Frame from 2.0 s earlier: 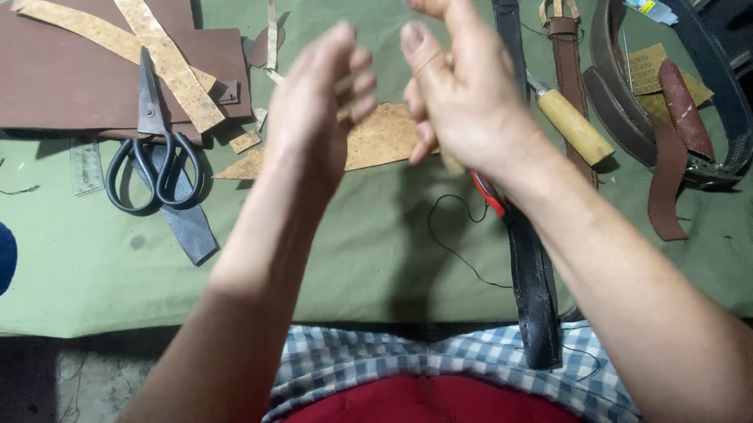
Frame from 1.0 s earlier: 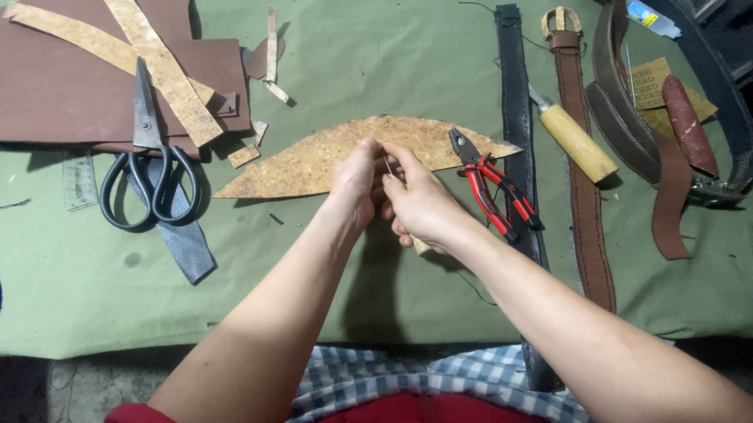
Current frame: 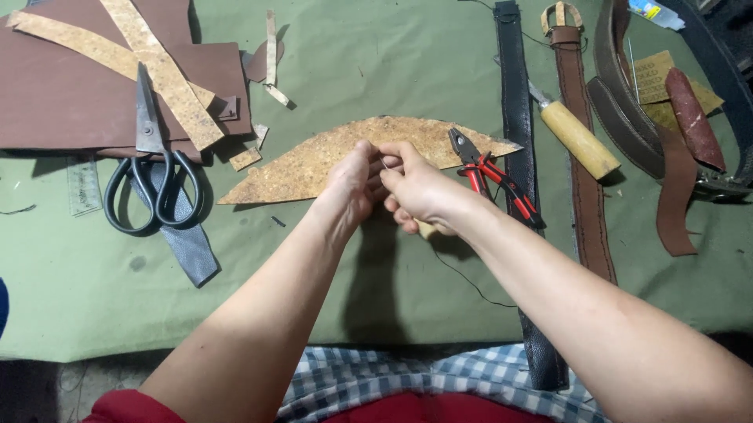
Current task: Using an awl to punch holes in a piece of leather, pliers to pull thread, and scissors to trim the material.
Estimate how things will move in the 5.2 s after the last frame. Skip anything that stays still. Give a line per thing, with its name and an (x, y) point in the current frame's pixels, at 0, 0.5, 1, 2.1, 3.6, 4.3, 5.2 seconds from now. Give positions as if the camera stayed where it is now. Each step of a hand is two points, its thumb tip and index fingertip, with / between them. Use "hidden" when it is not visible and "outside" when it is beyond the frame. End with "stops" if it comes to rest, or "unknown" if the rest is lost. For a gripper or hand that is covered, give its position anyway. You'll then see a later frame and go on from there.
awl with pale wooden handle: (411, 204) (411, 206) (409, 201) (413, 210) (429, 185) (417, 194) (401, 207)
right hand: (385, 174)/(383, 154) (383, 178)/(381, 155) (378, 162)/(385, 142) (385, 176)/(390, 145) (400, 152)/(404, 145) (378, 152)/(387, 159) (372, 171)/(368, 171)

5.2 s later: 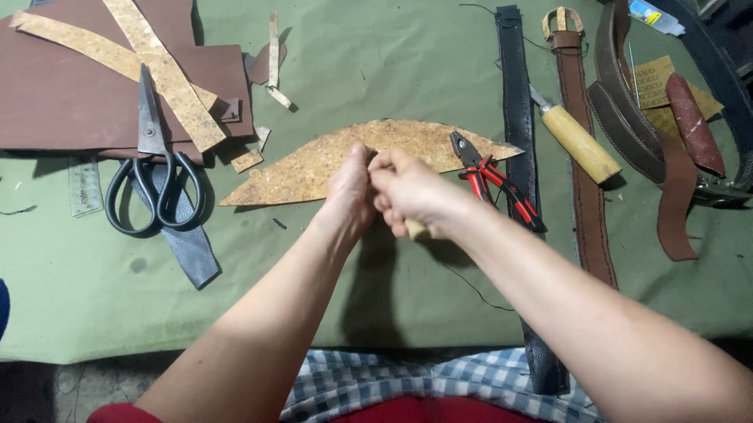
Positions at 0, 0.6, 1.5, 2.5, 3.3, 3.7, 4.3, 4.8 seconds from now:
left hand: (374, 154)/(379, 161) (389, 151)/(386, 157) (384, 153)/(382, 158) (380, 155)/(388, 160) (373, 157)/(378, 163) (375, 154)/(383, 160) (379, 154)/(386, 161) (376, 148)/(391, 160)
right hand: (377, 173)/(373, 173) (398, 197)/(395, 184) (400, 194)/(390, 187) (382, 190)/(382, 163) (378, 162)/(377, 159) (378, 179)/(381, 160) (378, 171)/(387, 160) (380, 175)/(381, 157)

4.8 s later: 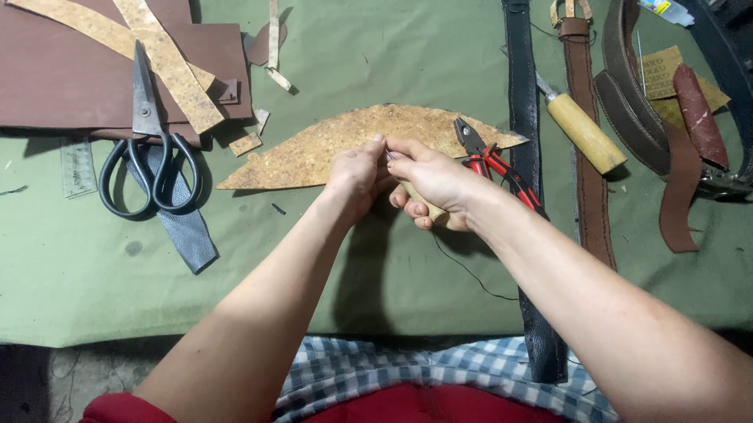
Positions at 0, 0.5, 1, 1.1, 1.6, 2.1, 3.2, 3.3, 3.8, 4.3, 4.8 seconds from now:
awl with pale wooden handle: (420, 197) (421, 200) (427, 193) (427, 201) (430, 207) (432, 190) (469, 167) (460, 178) (439, 188) (446, 176) (446, 168)
tiny round leather piece: hidden (391, 137) (396, 140) (397, 139) (399, 146) stops
left hand: (380, 135)/(395, 148) (393, 140)/(391, 141) (399, 145)/(397, 142) stops
right hand: (386, 163)/(387, 145) (398, 168)/(403, 135) (401, 161)/(406, 132) (402, 166)/(403, 134) (413, 173)/(399, 155) (405, 161)/(410, 142) (432, 143)/(440, 143) (418, 143)/(412, 149) (412, 164)/(412, 133) (414, 150)/(403, 136) (418, 143)/(404, 145)

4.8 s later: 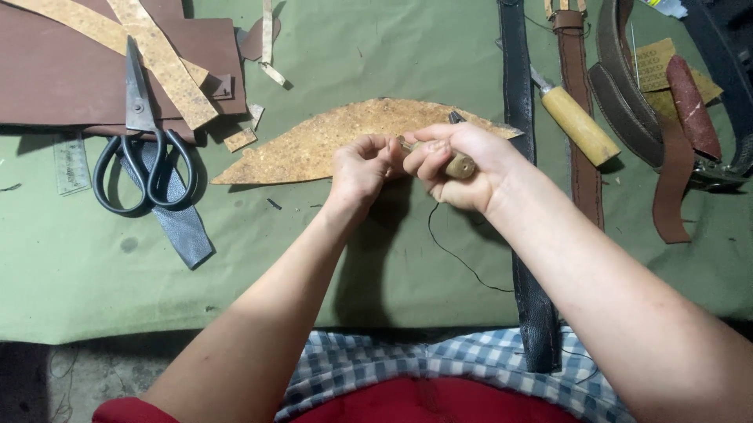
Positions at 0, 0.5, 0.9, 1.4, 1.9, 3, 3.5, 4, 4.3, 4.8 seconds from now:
awl with pale wooden handle: (442, 159) (407, 200) (417, 205) (397, 177) (396, 175) (381, 161) (401, 163) (395, 168) stops
tiny round leather piece: (399, 140) (389, 127) (380, 130) (378, 129) (381, 128) (358, 96) (361, 105) (372, 105) stops
left hand: (399, 141)/(397, 142) (387, 133)/(390, 136) (383, 130)/(377, 134) (381, 130)/(377, 131) (382, 127)/(380, 131) (354, 95)/(352, 96) (357, 109)/(360, 107) (349, 113)/(363, 106) (147, 113)/(158, 97) (193, 127)/(106, 122)
right hand: (415, 133)/(401, 136) (391, 146)/(397, 133) (401, 186)/(409, 155) (405, 154)/(402, 144) (526, 136)/(543, 118) (434, 183)/(442, 161) (556, 121)/(546, 119) (436, 162)/(432, 122) stops

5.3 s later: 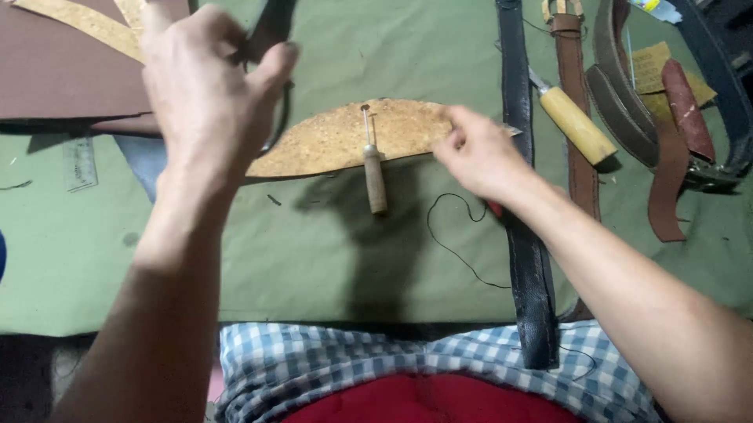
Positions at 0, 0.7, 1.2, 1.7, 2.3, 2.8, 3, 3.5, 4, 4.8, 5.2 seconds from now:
awl with pale wooden handle: (373, 170) (373, 170) (373, 170) (373, 170) (392, 158) (412, 146) (419, 130) (471, 110) (548, 127) (544, 134) (544, 134)
large black-handled scissors: (259, 41) (379, 91) (388, 99) (476, 123) (445, 133) (432, 126) (448, 104) (500, 75) (560, 117) (396, 170) (393, 164)
tiny round leather piece: (365, 108) (365, 108) (365, 108) (365, 108) (363, 94) (378, 97) (376, 102) hidden hidden (346, 108) (359, 100)
left hand: (285, 45)/(252, 55) (385, 77)/(393, 104) (396, 81)/(399, 108) (369, 136)/(353, 134) (378, 110)/(366, 101) (376, 95)/(379, 98) (375, 105)/(378, 109) (316, 117)/(328, 118) (340, 119)/(352, 127) (344, 105)/(342, 110) (358, 100)/(353, 104)
right hand: (445, 140)/(433, 114) (388, 142)/(418, 88) (408, 157)/(430, 125) (454, 131)/(464, 165) (403, 162)/(431, 174) (398, 165)/(417, 167) (406, 146)/(409, 161) (458, 135)/(461, 132) (545, 147)/(586, 134) (381, 172)/(397, 216) (375, 169)/(394, 210)

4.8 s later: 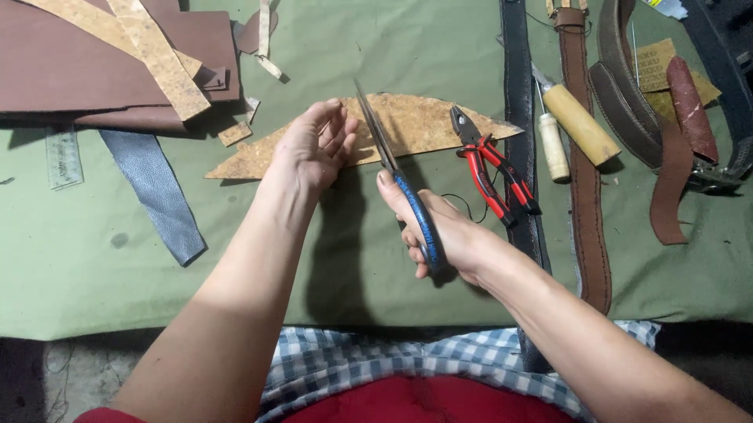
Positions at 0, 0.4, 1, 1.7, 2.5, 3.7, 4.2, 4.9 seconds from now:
large black-handled scissors: (394, 174) (391, 168) (394, 164) (398, 168) (401, 170) (408, 171) stops
tiny round leather piece: (342, 106) (356, 97) (353, 92) (368, 107) (371, 110) (365, 109) (366, 111) (359, 115)
left hand: (340, 102)/(337, 107) (354, 97)/(349, 101) (349, 94)/(347, 98) (372, 111)/(372, 123) (377, 118)/(376, 127) (369, 117)/(363, 118) (371, 115)/(364, 116) (363, 120)/(362, 121)
right hand: (378, 177)/(395, 220) (372, 173)/(391, 214) (376, 173)/(404, 210) (380, 172)/(396, 215) (381, 173)/(399, 218) (401, 177)/(411, 226) (399, 178)/(415, 229) (400, 182)/(418, 231)

